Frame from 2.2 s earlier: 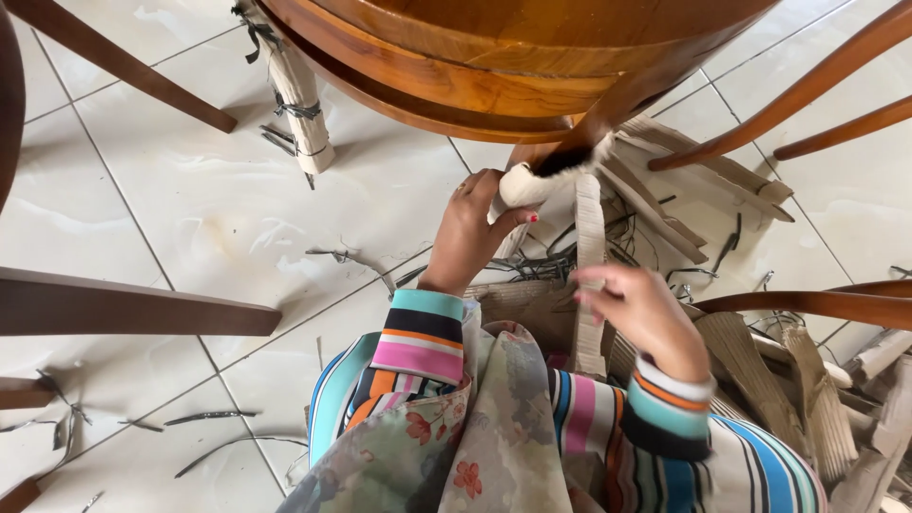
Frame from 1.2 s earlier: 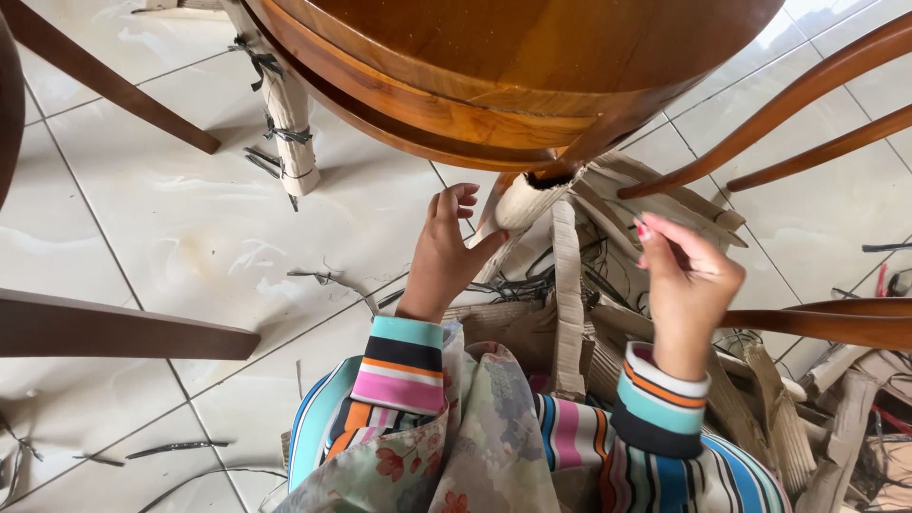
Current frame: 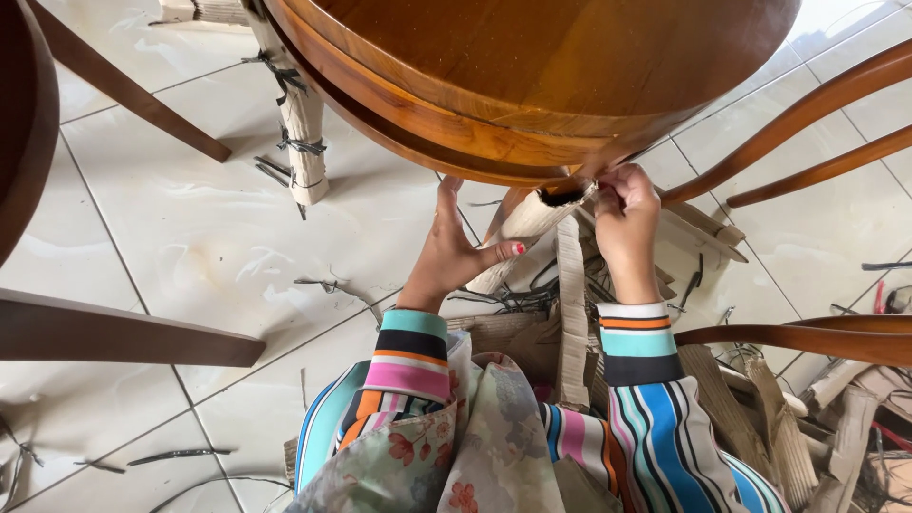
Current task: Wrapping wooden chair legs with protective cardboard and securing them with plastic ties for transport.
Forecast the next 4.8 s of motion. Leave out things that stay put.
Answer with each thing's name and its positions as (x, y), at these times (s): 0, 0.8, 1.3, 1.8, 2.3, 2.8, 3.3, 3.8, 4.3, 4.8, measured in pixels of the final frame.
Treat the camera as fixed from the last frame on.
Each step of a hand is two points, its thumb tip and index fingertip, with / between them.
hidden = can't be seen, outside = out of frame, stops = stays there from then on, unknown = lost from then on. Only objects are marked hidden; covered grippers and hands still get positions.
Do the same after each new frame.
black plastic tie: (596, 188) (498, 211) (526, 236) (533, 246) (567, 224) (536, 236) (530, 227) (533, 243) (535, 230) (532, 227)
left hand: (519, 257)/(465, 179) (486, 220)/(492, 216) (525, 260)/(516, 251) (530, 262)/(532, 257) (553, 250)/(564, 234) (534, 237)/(541, 233) (532, 223)/(515, 193) (525, 246)/(523, 249) (505, 227)/(519, 250) (488, 215)/(511, 243)
right hand: (610, 187)/(604, 178) (587, 207)/(590, 202) (564, 234)/(546, 236) (556, 242)/(540, 225) (567, 267)/(554, 258) (543, 237)/(545, 230) (545, 232)/(530, 240) (542, 240)/(533, 244) (568, 235)/(563, 253) (550, 246)/(561, 264)

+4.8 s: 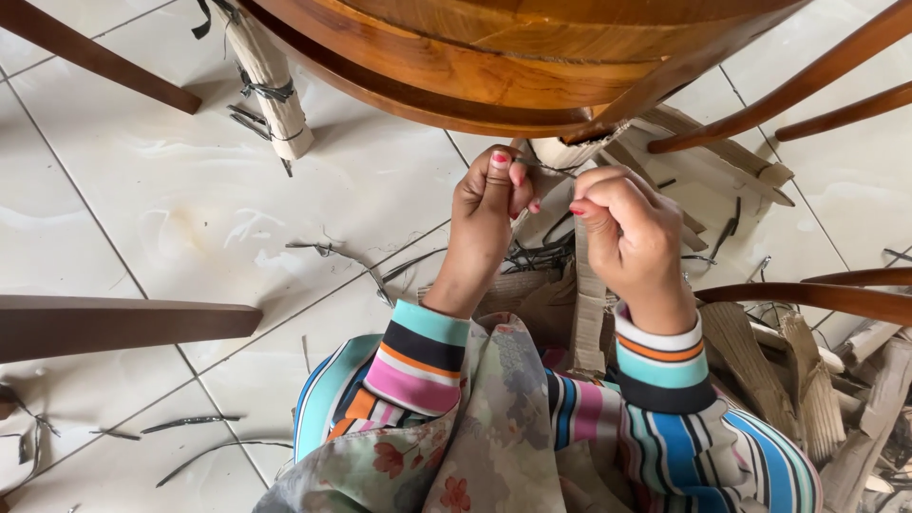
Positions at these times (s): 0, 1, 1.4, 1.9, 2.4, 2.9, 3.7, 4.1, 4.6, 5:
black plastic tie: (547, 168) (563, 170) (558, 169) (560, 174) (569, 181) (572, 175) (566, 174) (541, 167) (535, 164) (529, 163)
left hand: (494, 153)/(521, 187) (543, 170)/(553, 160) (522, 163)/(525, 153) (569, 188)/(537, 170) (578, 189)/(537, 172) (554, 179)/(539, 170) (523, 181)/(534, 181) (492, 160)/(504, 160) (511, 167)/(519, 161) (538, 173)/(524, 157)
right hand: (569, 192)/(581, 214) (563, 213)/(571, 224) (563, 208)/(560, 211) (606, 195)/(595, 207) (633, 182)/(610, 188) (644, 171)/(624, 176) (644, 183)/(625, 192) (566, 196)/(564, 215) (543, 165)/(565, 182) (539, 163)/(556, 181)

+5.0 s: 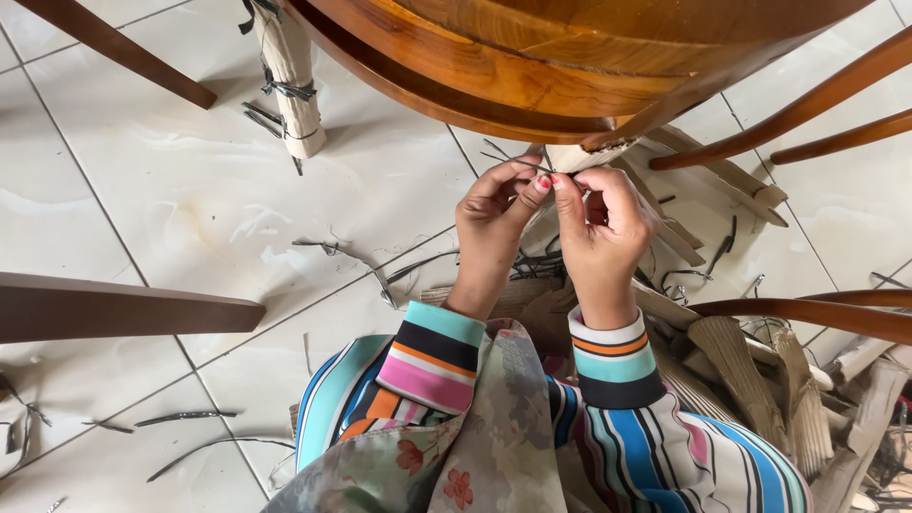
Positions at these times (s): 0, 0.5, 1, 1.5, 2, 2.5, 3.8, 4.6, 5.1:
black plastic tie: (542, 168) (558, 170) (562, 169) (567, 168) (567, 188) (539, 187) (565, 180) stops
left hand: (549, 178)/(535, 162) (557, 175)/(545, 155) (558, 173)/(554, 162) (561, 172)/(548, 159) (562, 183)/(556, 184) (549, 181)/(549, 188) (550, 185)/(537, 151) (565, 200)/(509, 116) (550, 200)/(521, 122)
right hand: (553, 168)/(569, 186) (562, 166)/(570, 184) (562, 165)/(570, 181) (599, 188)/(604, 197) (554, 192)/(560, 194) (552, 190)/(557, 185) (570, 183)/(568, 191) (573, 199)/(567, 196) (568, 196)/(563, 192)

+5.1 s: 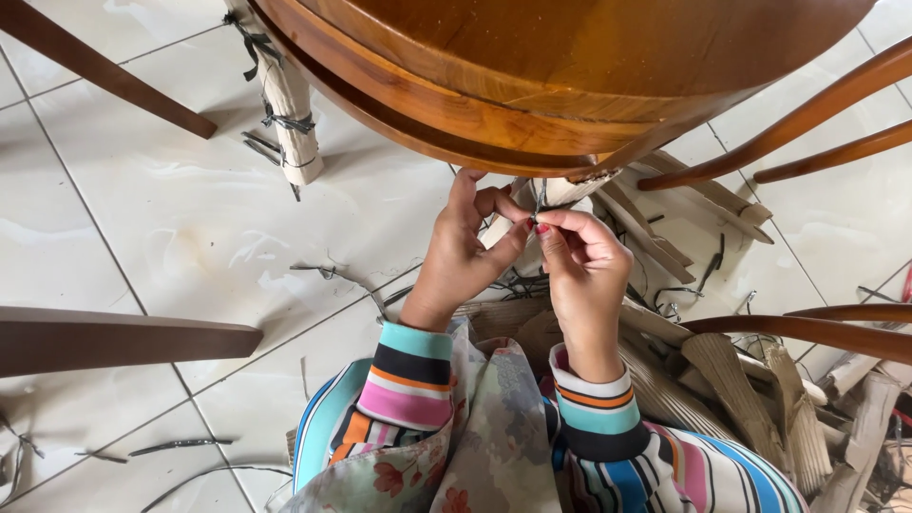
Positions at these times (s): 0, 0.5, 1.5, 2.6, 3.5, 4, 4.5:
black plastic tie: hidden hidden hidden (514, 277) (521, 265) (557, 268) (552, 247)
left hand: (526, 229)/(495, 159) (510, 222)/(485, 181) (523, 225)/(525, 215) (492, 256)/(471, 214) (498, 266)/(513, 270) (470, 239)/(483, 259) (458, 234)/(466, 252)
right hand: (542, 225)/(538, 222) (540, 221)/(549, 238) (545, 219)/(557, 237) (512, 285)/(526, 269) (534, 267)/(535, 265) (639, 271)/(626, 265) (605, 296)/(614, 295)

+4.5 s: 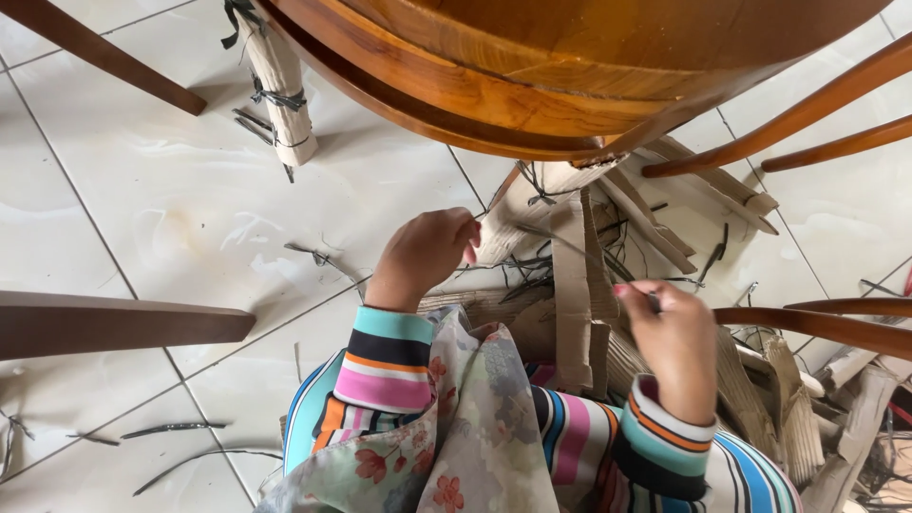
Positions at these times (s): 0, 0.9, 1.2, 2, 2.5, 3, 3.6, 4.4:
black plastic tie: (563, 242) (564, 234) (578, 196) (505, 176) (482, 223) (520, 246) stops
left hand: (465, 227)/(474, 246) (487, 220)/(476, 217) (510, 188)/(493, 173) (487, 165)/(490, 144) (461, 258)/(469, 275) (540, 275)/(531, 277) (524, 252)/(527, 261) (512, 245)/(513, 245)
right hand: (617, 293)/(626, 292) (616, 255)/(612, 243) (611, 207)/(600, 197) (578, 174)/(568, 165) (561, 216)/(549, 209) (540, 270)/(529, 273) (548, 266)/(537, 250) (530, 255)/(520, 230)

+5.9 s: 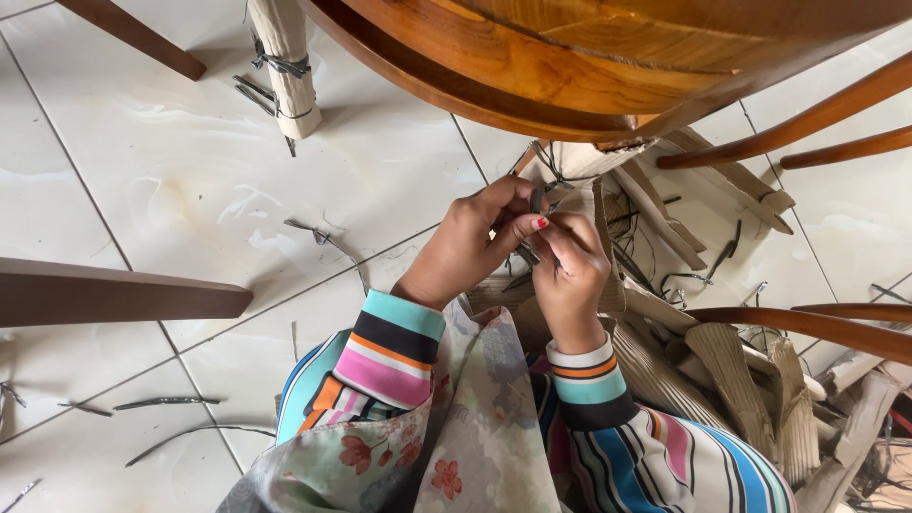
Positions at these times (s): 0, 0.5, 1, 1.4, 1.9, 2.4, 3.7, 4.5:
black plastic tie: (534, 217) (533, 223) (561, 223) (555, 232) (546, 213) (521, 209) (524, 223) (519, 233)
left hand: (540, 219)/(537, 201) (533, 207)/(547, 196) (542, 210)/(538, 205) (543, 221)/(549, 218) (528, 226)/(531, 225) (513, 200)/(505, 192) (493, 210)/(508, 230) (482, 194)/(491, 205)
right hand: (538, 221)/(531, 232) (524, 241)/(521, 252) (560, 242)/(557, 238) (523, 241)/(522, 236) (535, 226)/(547, 215) (529, 221)/(517, 218) (530, 246)/(533, 249) (527, 246)/(521, 264)

